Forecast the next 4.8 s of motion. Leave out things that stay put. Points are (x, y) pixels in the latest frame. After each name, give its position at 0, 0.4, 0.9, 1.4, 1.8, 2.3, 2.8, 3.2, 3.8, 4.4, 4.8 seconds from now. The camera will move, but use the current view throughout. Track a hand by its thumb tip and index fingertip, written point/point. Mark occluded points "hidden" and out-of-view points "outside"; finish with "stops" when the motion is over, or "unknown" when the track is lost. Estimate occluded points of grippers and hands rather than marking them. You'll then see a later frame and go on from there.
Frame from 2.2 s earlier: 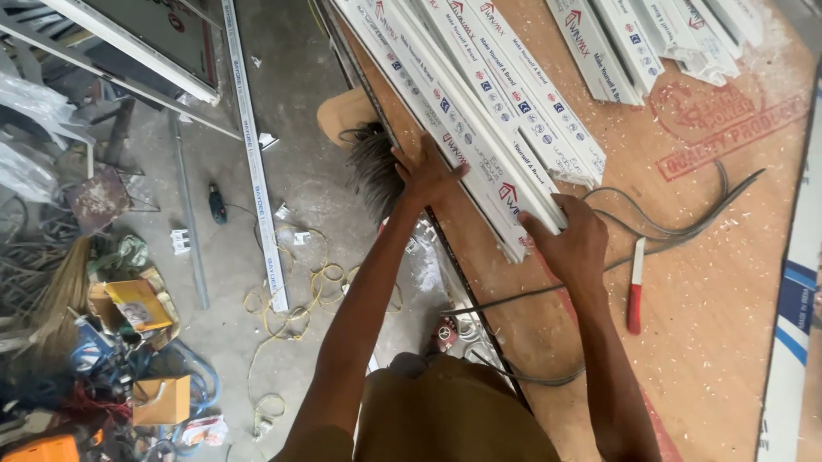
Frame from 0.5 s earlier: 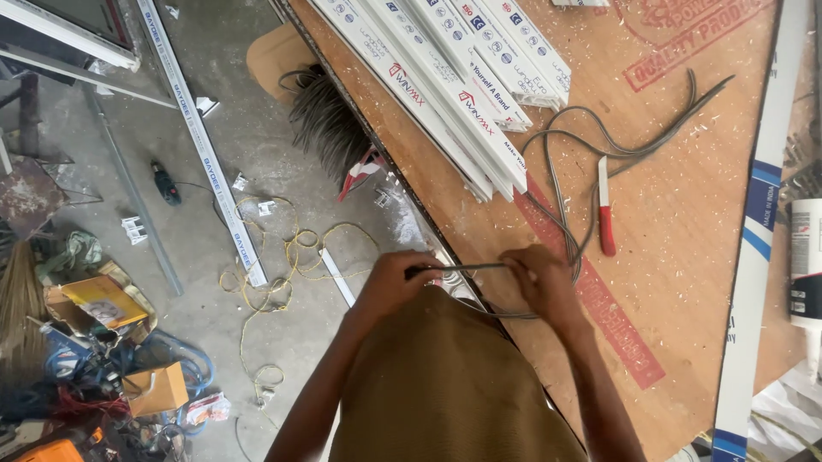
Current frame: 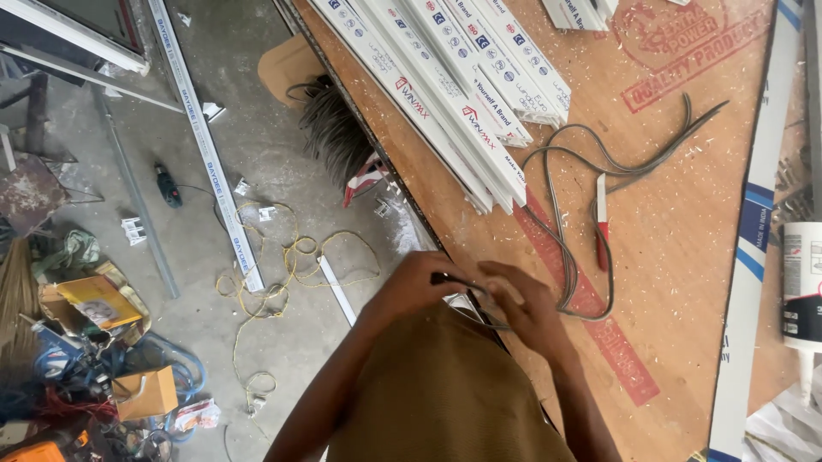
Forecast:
white printed uPVC window profile: (450, 92) (450, 92) (450, 92) (450, 92) (450, 92) (450, 92) (446, 75) (397, 101) (399, 143) (402, 148) (407, 152)
grey rubber gasket strip: (469, 282) (478, 280) (525, 300) (520, 294) (520, 291) (520, 292) (517, 274) (478, 283) (433, 271) (445, 284) (458, 285)
left hand: (459, 285)/(461, 273) (461, 277)/(464, 270) (465, 265)/(463, 248) (460, 269)/(458, 254) (460, 272)/(457, 257) (463, 276)/(461, 258) (460, 271)/(458, 259) (445, 229)/(449, 216) (374, 119)/(382, 130) (406, 216)/(458, 220) (417, 212)/(456, 212)
right hand: (496, 283)/(491, 261) (497, 288)/(493, 282) (524, 233)/(515, 235) (520, 219)/(510, 226) (518, 217)/(508, 225) (517, 222)/(508, 231) (514, 179)/(495, 189) (467, 211)/(464, 219) (464, 283)/(455, 278) (587, 231)/(604, 216) (609, 234)/(605, 220)

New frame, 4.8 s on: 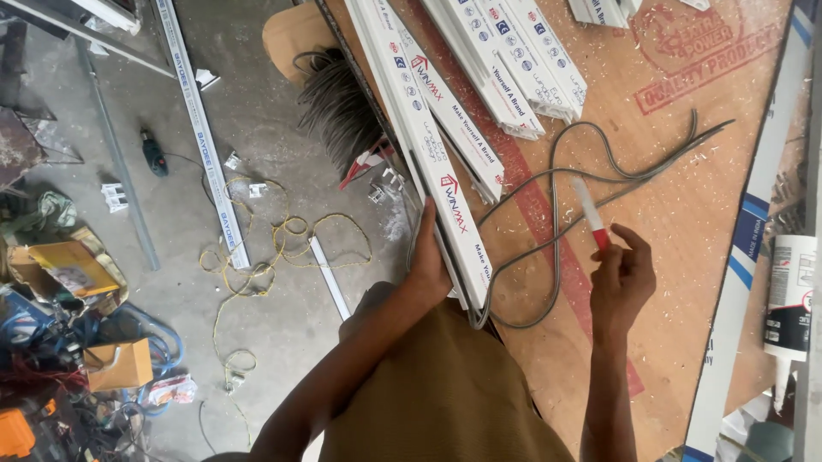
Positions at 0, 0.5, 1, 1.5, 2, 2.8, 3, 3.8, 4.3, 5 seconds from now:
red-handled knife: (598, 230) (490, 261) (429, 135) (463, 232) (447, 216) (446, 184) (458, 218) (485, 177) (562, 185) (562, 185)
white printed uPVC window profile: (424, 141) (427, 138) (412, 133) (416, 139) (403, 128) (413, 117) (413, 111) (414, 123) (423, 136) (454, 125)
grey rubber gasket strip: (459, 282) (452, 259) (438, 235) (427, 231) (409, 194) (399, 149) (400, 149) (407, 148) (409, 159) hidden
grey rubber gasket strip: (582, 123) (582, 123) (582, 123) (582, 123) (582, 123) (582, 123) (582, 123) (582, 123) (551, 242) (550, 226)
left hand: (424, 204)/(463, 208) (421, 195)/(465, 198) (418, 195)/(462, 190) (415, 188)/(459, 196) (415, 191)/(460, 190) (422, 190)/(464, 190) (421, 189)/(466, 195) (413, 184)/(461, 189) (406, 184)/(463, 198) (491, 181)/(494, 189)
right hand: (616, 247)/(613, 233) (495, 275)/(495, 257) (434, 157)/(434, 150) (462, 244)/(459, 230) (449, 231)/(447, 219) (445, 203)/(441, 189) (458, 240)/(456, 230) (491, 189)/(492, 177) (494, 309)/(498, 298) (524, 287)/(531, 292)

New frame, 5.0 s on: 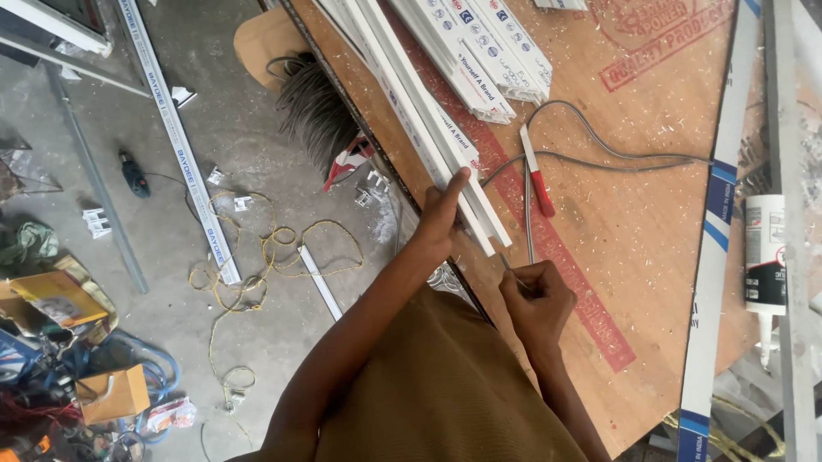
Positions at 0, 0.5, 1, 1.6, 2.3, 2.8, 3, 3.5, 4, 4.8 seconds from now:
red-handled knife: (534, 171) (534, 171) (534, 171) (534, 171) (536, 209) (508, 295) (508, 302) (432, 135) (497, 290) (447, 203)
white printed uPVC window profile: (421, 118) (426, 118) (425, 117) (424, 119) (389, 130) (395, 137) (394, 136) (394, 129) (401, 153) (395, 134)
grey rubber gasket strip: (528, 212) (537, 213) (540, 214) (543, 209) (533, 235) (551, 238) (551, 237) (535, 194) (527, 215) (545, 195)
left hand: (465, 172)/(469, 180) (466, 172)/(465, 176) (463, 172)/(461, 176) (459, 177)/(449, 171) (443, 195)/(418, 191) (444, 197)/(420, 191) (445, 197)/(421, 193) (433, 205)/(430, 203) (433, 211)/(430, 213) (433, 210)/(431, 212)
right hand: (507, 273)/(515, 277) (509, 264)/(516, 273) (509, 264)/(515, 273) (508, 250)/(512, 253) (557, 222)/(558, 209) (526, 315)/(522, 300) (522, 324)/(516, 307) (449, 174)/(446, 151) (509, 313)/(507, 296) (452, 228)/(453, 211)

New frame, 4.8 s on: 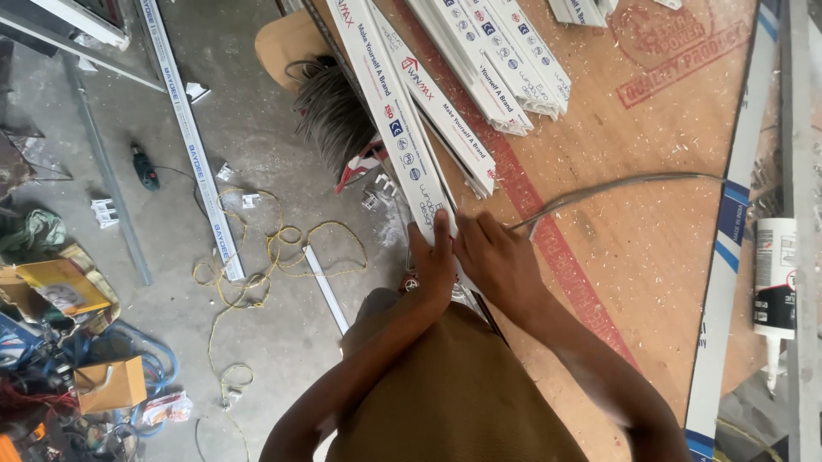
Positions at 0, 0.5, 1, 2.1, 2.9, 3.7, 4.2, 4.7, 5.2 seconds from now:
red-handled knife: (453, 210) (410, 93) (464, 234) hidden (557, 208) hidden hidden hidden (558, 212)
white printed uPVC window profile: (405, 139) (399, 120) (406, 133) (395, 100) (504, 143) hidden hidden hidden (425, 83)
grey rubber gasket strip: (552, 208) (520, 307) (570, 231) hidden hidden hidden hidden hidden hidden
grey rubber gasket strip: (520, 225) (520, 225) (520, 225) (520, 225) (520, 225) (398, 267) (400, 263) (363, 286) (445, 256)
left hand: (439, 216)/(437, 218) (439, 215)/(438, 217) (441, 215)/(443, 222) (436, 225)/(448, 232) (457, 275)/(447, 284) (424, 294)/(417, 292) (415, 290)/(407, 282) (388, 320)/(383, 316) (459, 279)/(457, 274)
right hand: (457, 236)/(459, 218) (419, 121)/(425, 114) (468, 263)/(469, 243) (389, 29)/(384, 9) (574, 224)/(573, 217) unknown

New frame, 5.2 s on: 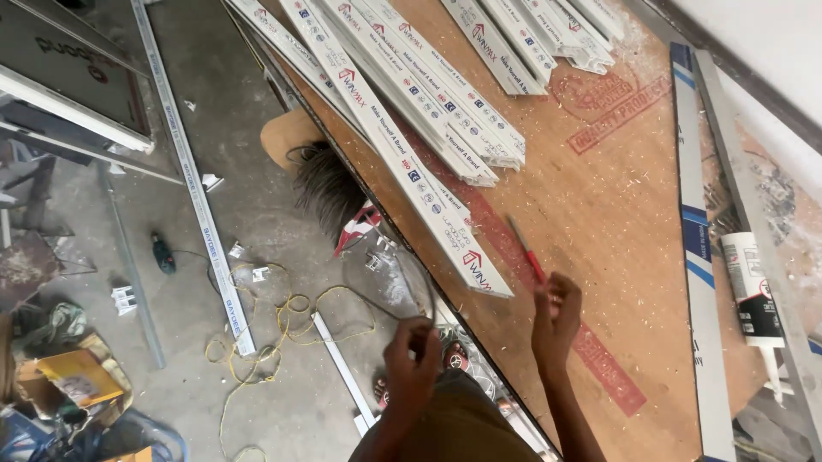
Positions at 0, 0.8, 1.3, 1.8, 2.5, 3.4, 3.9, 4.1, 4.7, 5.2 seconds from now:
white printed uPVC window profile: (385, 139) (377, 148) (394, 160) (384, 130) (373, 129) (492, 232) stops
white printed uPVC window profile: (302, 62) (302, 62) (302, 62) (302, 62) (343, 125) (355, 136) stops
white printed uPVC window profile: hidden hidden hidden hidden (398, 77) (394, 68) (369, 62) (378, 69) (410, 152) (422, 157)
grey rubber gasket strip: (385, 312) (596, 384) (550, 363) (521, 366) (501, 387) (447, 265) (450, 269) (470, 240) (495, 329) (497, 353)
left hand: (436, 334)/(433, 328) (450, 262)/(443, 262) (444, 241)/(466, 247) (439, 236)/(473, 242) (421, 235)/(410, 230) (424, 315)/(418, 311) (435, 262)/(435, 263) (456, 261)/(456, 262) (479, 279)/(469, 268) (475, 275)/(470, 264)
right hand: (540, 287)/(549, 278) (723, 352)/(662, 361) (613, 315)/(579, 324) (480, 278)/(508, 257) (465, 291)/(483, 267) (436, 136)/(463, 132) (431, 192)/(456, 172) (453, 183)/(474, 176) (491, 283)/(490, 298) (542, 332)/(518, 345)

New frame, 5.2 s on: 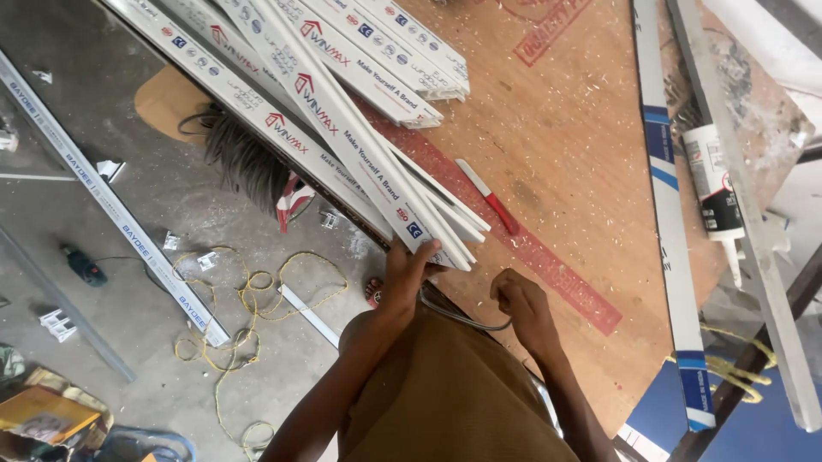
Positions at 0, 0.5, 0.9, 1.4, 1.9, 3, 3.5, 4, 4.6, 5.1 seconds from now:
red-handled knife: (489, 196) (489, 196) (489, 196) (489, 196) (489, 196) (489, 196) (489, 196) (495, 189) (496, 280) (490, 296)
white printed uPVC window profile: (340, 128) (348, 130) (344, 134) (348, 140) (350, 140) (344, 144) (342, 139) (341, 140) (343, 148) (342, 151)
grey rubber gasket strip: (469, 322) (457, 313) (455, 312) (452, 310) (454, 311) (453, 303) (462, 292) (457, 283) (449, 287) (446, 289)
left hand: (433, 242)/(427, 227) (432, 239)/(426, 223) (430, 239)/(425, 222) (429, 240)/(426, 224) (431, 239)/(428, 226) (428, 241)/(427, 228) (422, 236)/(426, 231) (416, 238)/(423, 235) stops
right hand: (513, 279)/(493, 295) (478, 273)/(469, 268) (475, 270)/(496, 266) (472, 264)/(493, 266) (471, 257)/(488, 255) (470, 263)/(488, 236) (457, 246)/(460, 248) (497, 211)/(506, 196) (509, 298)/(511, 272) (496, 311)/(496, 289)

